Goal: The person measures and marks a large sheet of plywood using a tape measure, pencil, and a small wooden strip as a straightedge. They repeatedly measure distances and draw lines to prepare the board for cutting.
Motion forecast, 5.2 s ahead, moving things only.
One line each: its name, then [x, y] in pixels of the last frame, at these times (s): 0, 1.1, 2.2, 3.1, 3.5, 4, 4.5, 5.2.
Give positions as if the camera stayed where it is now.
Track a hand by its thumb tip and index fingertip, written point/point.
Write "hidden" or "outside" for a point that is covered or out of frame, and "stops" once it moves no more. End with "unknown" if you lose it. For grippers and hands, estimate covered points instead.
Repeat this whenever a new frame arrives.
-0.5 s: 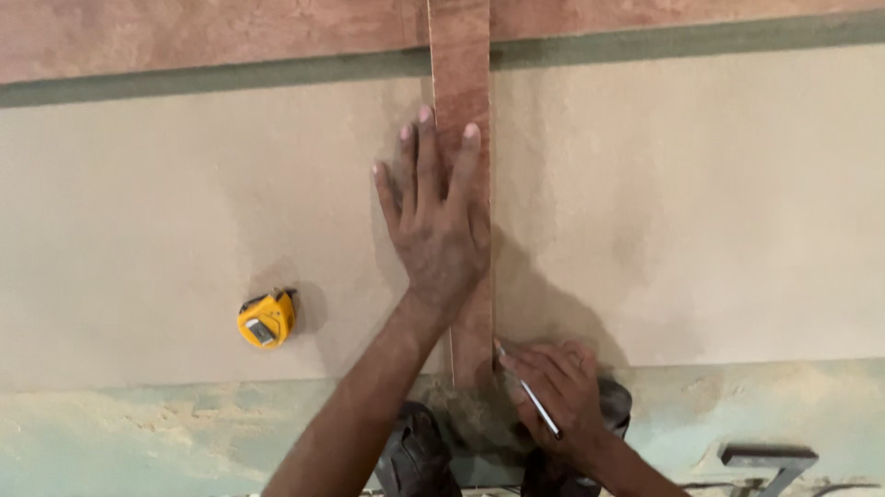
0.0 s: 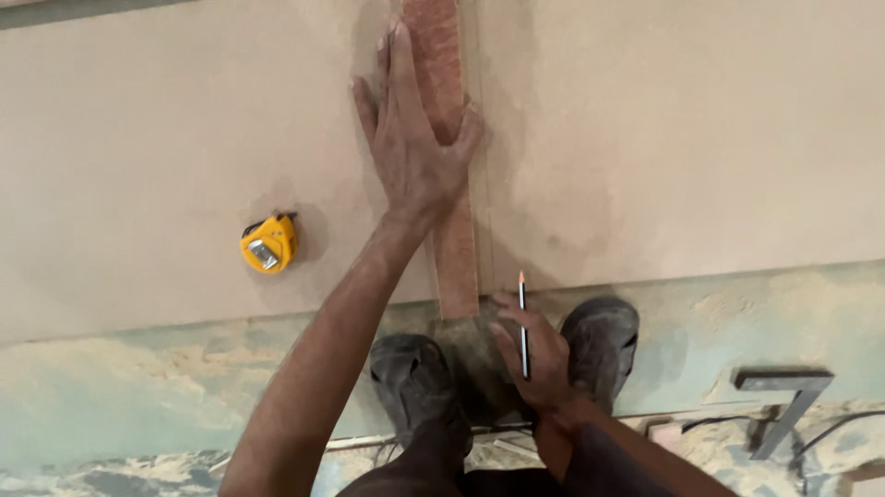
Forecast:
reddish-brown wooden strip: [444, 127] [447, 149] [443, 135] [449, 143] stops
left hand: [473, 109]/[400, 29] [473, 102]/[397, 37] [474, 110]/[403, 33] [477, 105]/[401, 38] [474, 106]/[402, 37] [477, 104]/[402, 36] [475, 106]/[405, 33] [475, 94]/[433, 36]
right hand: [496, 327]/[504, 312] [486, 315]/[498, 311] [487, 322]/[495, 316] [488, 318]/[497, 316] [488, 319]/[498, 317] [488, 317]/[498, 316] [489, 316]/[501, 315] [515, 327]/[512, 303]

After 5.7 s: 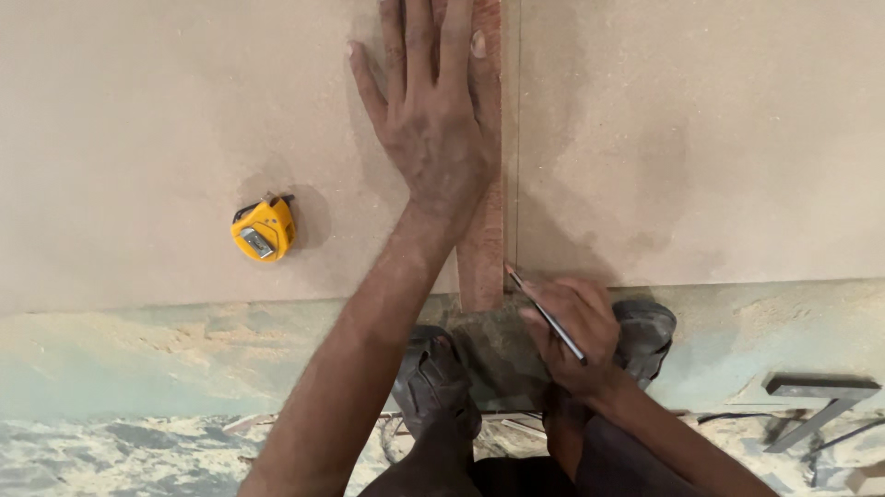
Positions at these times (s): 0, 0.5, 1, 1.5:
reddish-brown wooden strip: [474, 117] [476, 105] [469, 59] [469, 55]
black and white pencil: [546, 316] [559, 302] [582, 4] [549, 11]
right hand: [524, 311]/[530, 292] [527, 284]/[531, 278] outside [524, 10]/outside

